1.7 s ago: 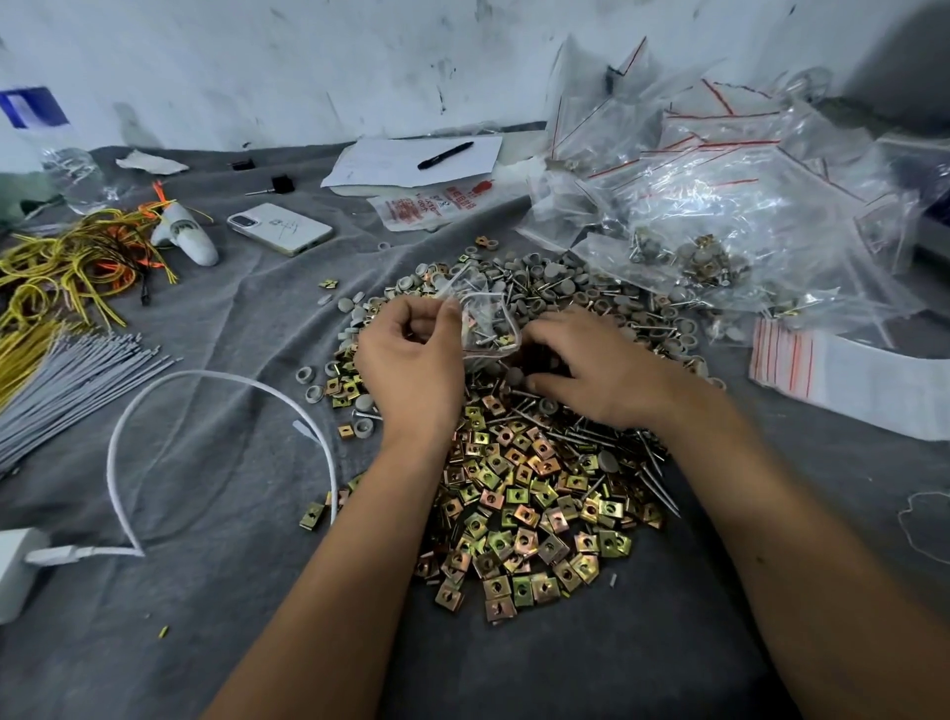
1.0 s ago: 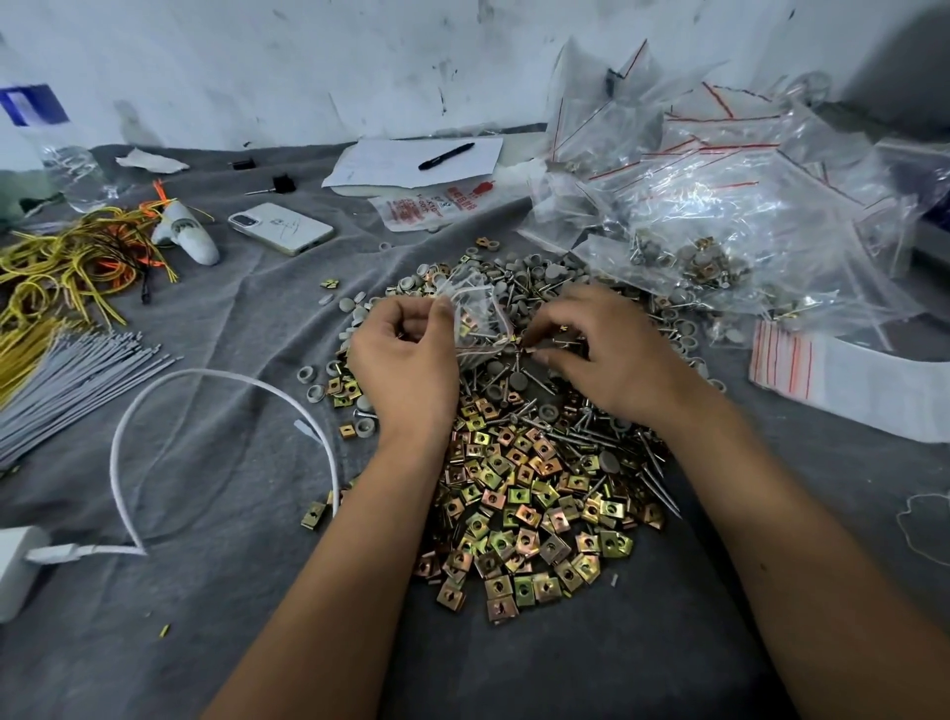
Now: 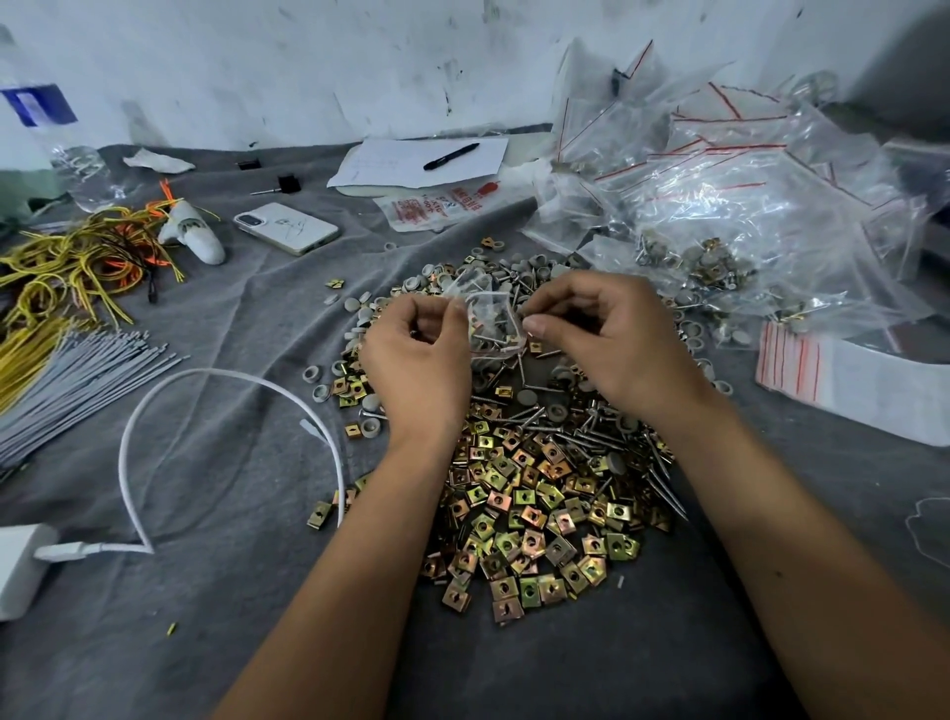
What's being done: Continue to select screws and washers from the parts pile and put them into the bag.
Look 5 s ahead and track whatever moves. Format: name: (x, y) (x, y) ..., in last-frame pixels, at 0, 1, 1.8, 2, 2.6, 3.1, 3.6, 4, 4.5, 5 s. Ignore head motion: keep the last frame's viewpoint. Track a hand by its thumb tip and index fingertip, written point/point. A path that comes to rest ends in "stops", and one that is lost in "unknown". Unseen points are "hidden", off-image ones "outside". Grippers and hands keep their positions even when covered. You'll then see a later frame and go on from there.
small clear zip bag of hardware: (484, 318) (509, 322) (509, 322) (507, 322) (476, 307) (485, 307) (460, 307) (465, 306) (478, 301) (474, 303)
left hand: (454, 298)/(459, 314) (483, 304)/(486, 317) (482, 303)/(486, 316) (479, 303)/(481, 315) (442, 293)/(449, 309) (456, 296)/(462, 310) (423, 294)/(434, 309) (428, 294)/(438, 310) (462, 294)/(469, 311) (440, 295)/(450, 311)
right hand: (528, 328)/(524, 312) (635, 284)/(634, 278) (588, 345)/(593, 335) (593, 316)/(586, 308) (565, 334)/(569, 324) (534, 309)/(531, 286) (523, 360)/(528, 351) (534, 334)/(515, 315) (502, 337)/(516, 320) (538, 302)/(537, 283)

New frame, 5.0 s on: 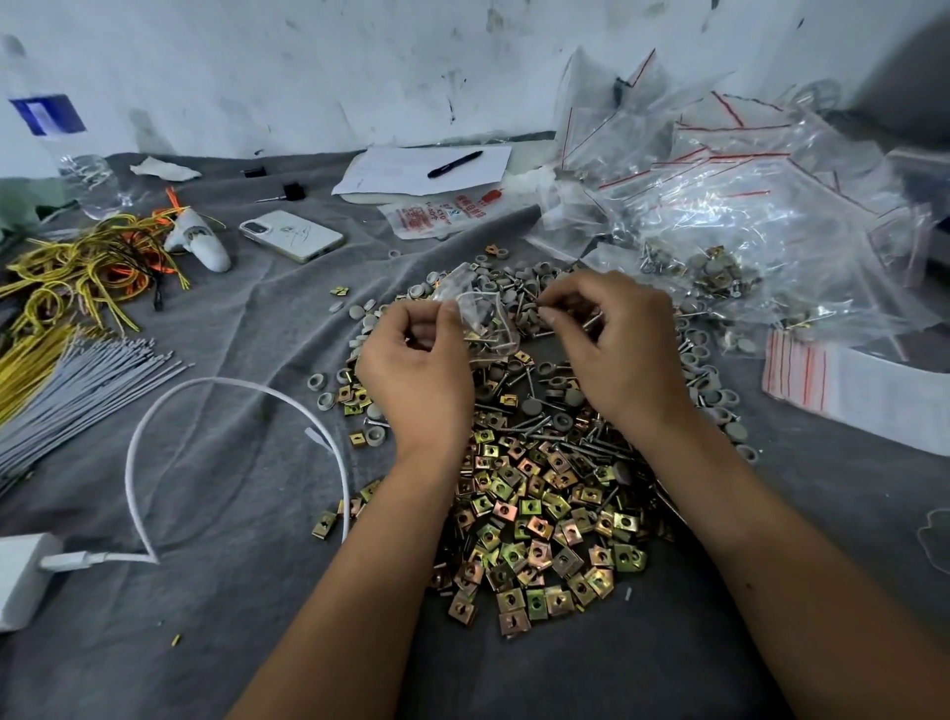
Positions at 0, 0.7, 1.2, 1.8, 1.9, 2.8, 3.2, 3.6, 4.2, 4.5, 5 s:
small clear zip bag of hardware: (479, 312) (478, 316) (487, 319) (477, 302) (458, 295) (492, 312) (494, 310) (498, 309) (507, 316) (494, 306) (496, 283)
left hand: (445, 303)/(455, 319) (445, 301)/(453, 317) (456, 304)/(463, 319) (478, 320)/(507, 301) (480, 325)/(515, 310) (516, 334)/(511, 335) (510, 324)/(509, 329) (525, 331)/(513, 337) (481, 324)/(490, 312) (478, 310)/(482, 302) (426, 283)/(423, 271)
right hand: (543, 310)/(542, 291) (535, 364)/(532, 352) (550, 351)/(552, 352) (535, 326)/(524, 310) (534, 329)/(525, 312) (554, 321)/(554, 304) (545, 318)/(536, 304) (544, 320)/(550, 306) (547, 300)/(542, 292) (514, 334)/(510, 324) (536, 234)/(542, 245)

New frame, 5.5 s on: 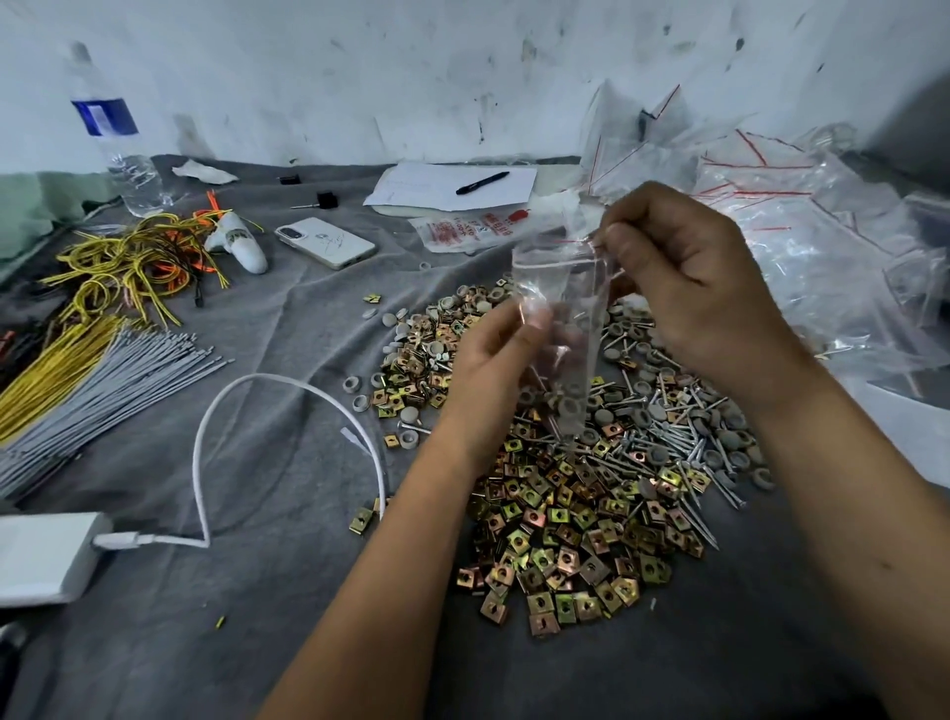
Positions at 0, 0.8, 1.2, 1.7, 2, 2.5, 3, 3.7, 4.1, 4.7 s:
small clear zip bag of hardware: (558, 327) (597, 351) (561, 370) (556, 366) (568, 379) (570, 401) (571, 403) (571, 387) (566, 396) (568, 395)
left hand: (535, 308)/(556, 321) (552, 340)/(547, 368) (517, 321)/(535, 334) (499, 311)/(522, 321) (539, 322)/(524, 301) (556, 352)/(549, 350) (561, 357)/(552, 356) (527, 341)/(522, 347) (546, 350)/(541, 349) (550, 353)/(551, 349)
right hand: (605, 233)/(593, 243) (649, 287)/(606, 311) (600, 314)/(568, 341) (593, 335)/(581, 340) (602, 322)/(594, 316) (575, 347)/(574, 333) (571, 353)/(574, 350) (608, 328)/(606, 319) (584, 349)/(584, 337) (585, 346)/(584, 338)

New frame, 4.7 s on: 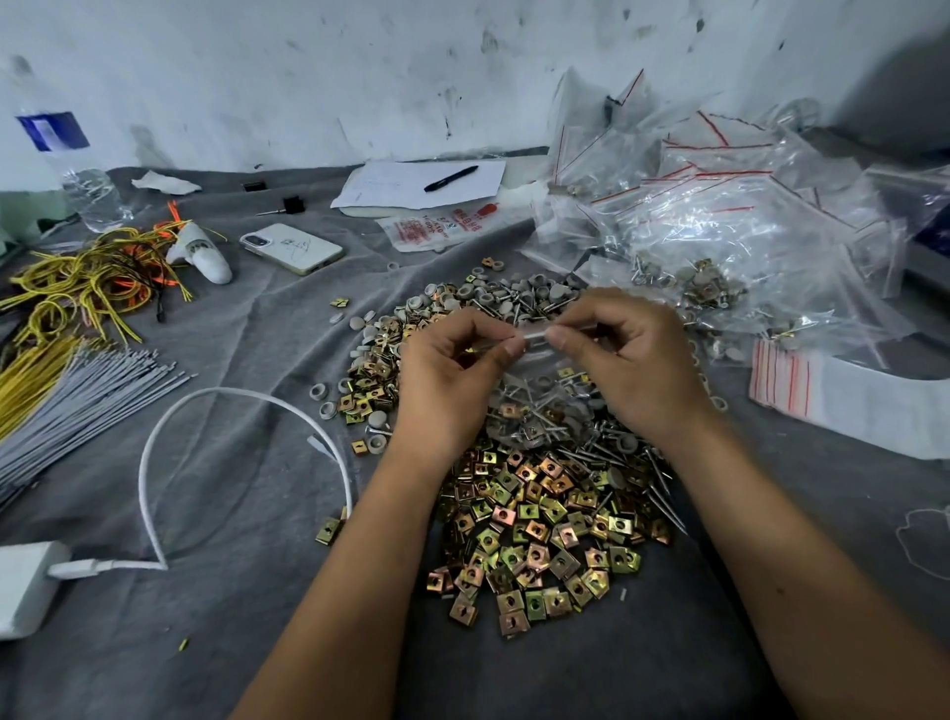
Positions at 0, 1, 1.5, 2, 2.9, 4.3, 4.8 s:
small clear zip bag of hardware: (534, 389) (537, 394) (538, 393) (536, 394) (521, 381) (517, 379) (521, 385)
left hand: (514, 347)/(514, 344) (524, 341)/(524, 344) (522, 340)/(524, 342) (526, 344)/(529, 339) (479, 326)/(483, 325) (479, 326)/(488, 327) (480, 326)/(497, 326)

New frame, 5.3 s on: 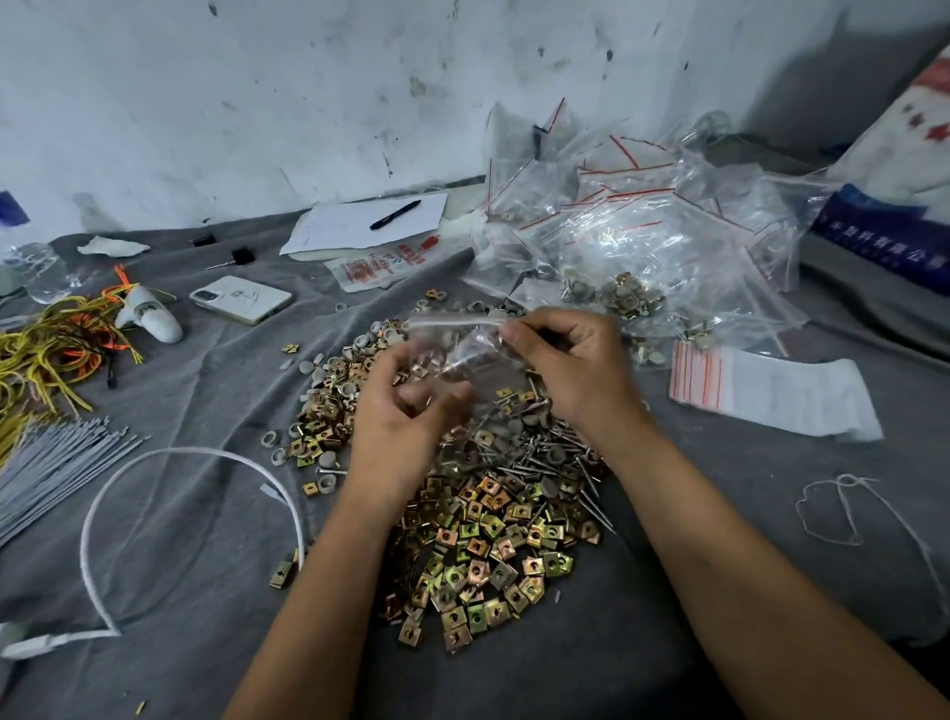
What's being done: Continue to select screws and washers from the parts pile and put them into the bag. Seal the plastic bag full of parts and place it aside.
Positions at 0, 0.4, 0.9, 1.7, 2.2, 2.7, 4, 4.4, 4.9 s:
small clear zip bag of hardware: (468, 371) (611, 286) (674, 299) (654, 308) stops
small clear zip bag with red stripe: hidden hidden hidden (771, 399) (762, 396) (854, 338) (429, 344) (418, 352) (428, 345)
left hand: (464, 385)/(440, 354) (592, 246)/(587, 250) (665, 310)/(672, 273) (699, 362)/(704, 341) (699, 379)/(709, 352) (792, 397)/(784, 368) (386, 357)/(318, 337) (428, 366)/(440, 380) (440, 371)/(446, 380)
right hand: (504, 330)/(499, 333) (635, 237)/(679, 197) (680, 290)/(682, 283) (752, 390)/(784, 402) (754, 393)/(807, 409) (890, 335)/(877, 367) (436, 366)/(445, 376) (433, 401)/(465, 401) (432, 404)/(472, 402)

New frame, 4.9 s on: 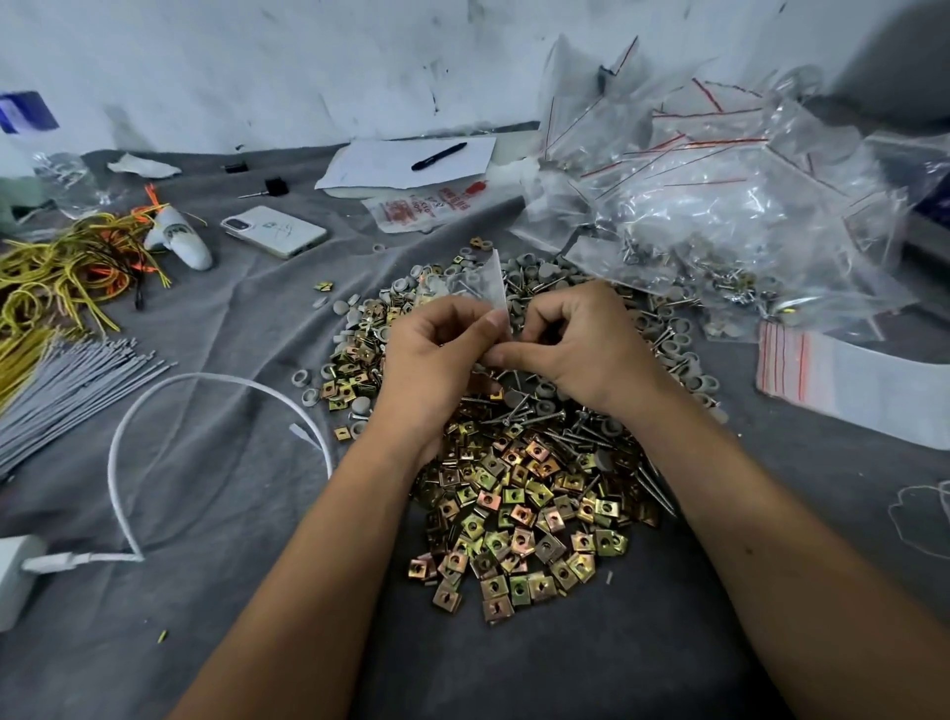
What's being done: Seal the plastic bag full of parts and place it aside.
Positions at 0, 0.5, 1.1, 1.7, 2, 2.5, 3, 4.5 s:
small clear zip bag with red stripe: (484, 290) (508, 302) (500, 278) (413, 256) (438, 302) (473, 318) (480, 312) (484, 307)
left hand: (494, 320)/(501, 330) (503, 329)/(505, 343) (497, 311)/(485, 323) (393, 283)/(397, 282) (461, 323)/(458, 327) (469, 332)/(478, 337) (483, 330)/(492, 337) (471, 311)/(478, 314)
right hand: (482, 356)/(528, 358) (502, 294)/(508, 341) (529, 314)/(553, 348) (516, 417)/(510, 385) (517, 431)/(525, 418) (520, 327)/(512, 328) (511, 337)/(502, 313) (507, 338)/(503, 300)

